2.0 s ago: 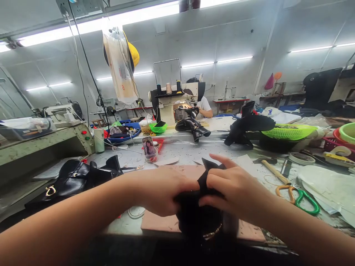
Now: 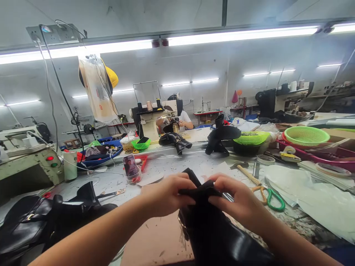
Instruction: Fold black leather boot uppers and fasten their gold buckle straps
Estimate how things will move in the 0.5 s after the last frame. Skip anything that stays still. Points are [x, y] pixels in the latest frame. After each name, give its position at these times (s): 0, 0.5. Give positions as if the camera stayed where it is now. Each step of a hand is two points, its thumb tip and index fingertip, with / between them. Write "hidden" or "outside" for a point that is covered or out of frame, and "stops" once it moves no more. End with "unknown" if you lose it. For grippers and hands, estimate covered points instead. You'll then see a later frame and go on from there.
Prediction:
black leather boot upper with gold buckle: [211, 228] [206, 236]
left hand: [195, 204]/[198, 203] [195, 214]/[195, 217]
right hand: [211, 197]/[221, 200] [204, 203]/[217, 205]

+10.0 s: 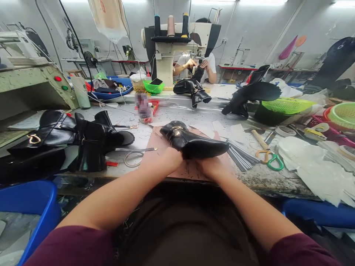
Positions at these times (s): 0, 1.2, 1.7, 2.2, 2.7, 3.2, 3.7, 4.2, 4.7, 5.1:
black leather boot upper with gold buckle: [190, 143] [192, 147] [184, 149] [186, 144] [183, 144] [185, 147] [191, 146] [193, 147] [194, 145] [194, 144]
right hand: [196, 160]/[195, 153] [209, 135]/[203, 129] unknown

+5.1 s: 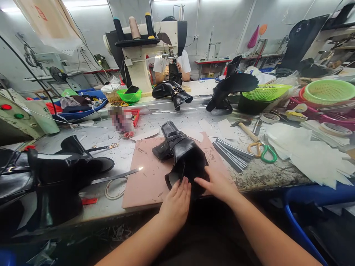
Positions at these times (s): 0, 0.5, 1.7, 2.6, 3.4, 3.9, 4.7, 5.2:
black leather boot upper with gold buckle: [184, 156] [186, 156] [180, 157] [180, 157] [175, 155] [184, 157] stops
left hand: [188, 201]/[191, 184] [193, 199]/[197, 190] [160, 193]/[174, 184] [181, 194]/[179, 182] [153, 175]/[148, 163] [178, 190]/[179, 176] [163, 169]/[172, 159] [180, 158]/[186, 158]
right hand: [197, 178]/[200, 178] [204, 177]/[201, 172] [182, 159]/[180, 153] [194, 178]/[186, 178] [183, 164]/[183, 153] [191, 153]/[182, 152] unknown

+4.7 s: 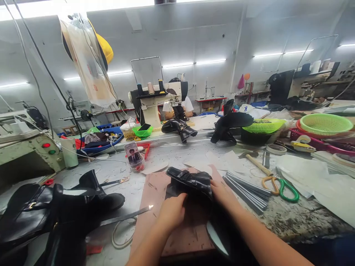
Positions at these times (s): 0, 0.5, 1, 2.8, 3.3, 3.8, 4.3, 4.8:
black leather boot upper with gold buckle: [200, 194] [200, 191] [199, 190] [195, 187] [202, 181] [220, 199] [213, 194] [217, 194]
left hand: [178, 208]/[186, 196] [195, 195]/[201, 195] [192, 202]/[201, 196] [192, 218]/[197, 219] [203, 203]/[204, 206] [228, 238]/[227, 238] [210, 229]/[211, 225] [205, 207]/[205, 200]

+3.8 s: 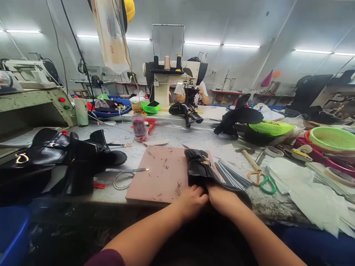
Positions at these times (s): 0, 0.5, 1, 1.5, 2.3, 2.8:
black leather boot upper with gold buckle: [204, 174] [200, 169] [203, 170] [201, 171] [199, 167] [199, 166]
left hand: [202, 200]/[201, 200] [189, 192]/[191, 190] [190, 177]/[192, 172] [190, 175]/[188, 175] [196, 199]/[202, 185] [205, 203]/[208, 197]
right hand: [210, 192]/[203, 185] [199, 188]/[195, 181] [203, 196]/[195, 180] [205, 198]/[196, 186] [220, 198]/[209, 192] [213, 195]/[208, 196]

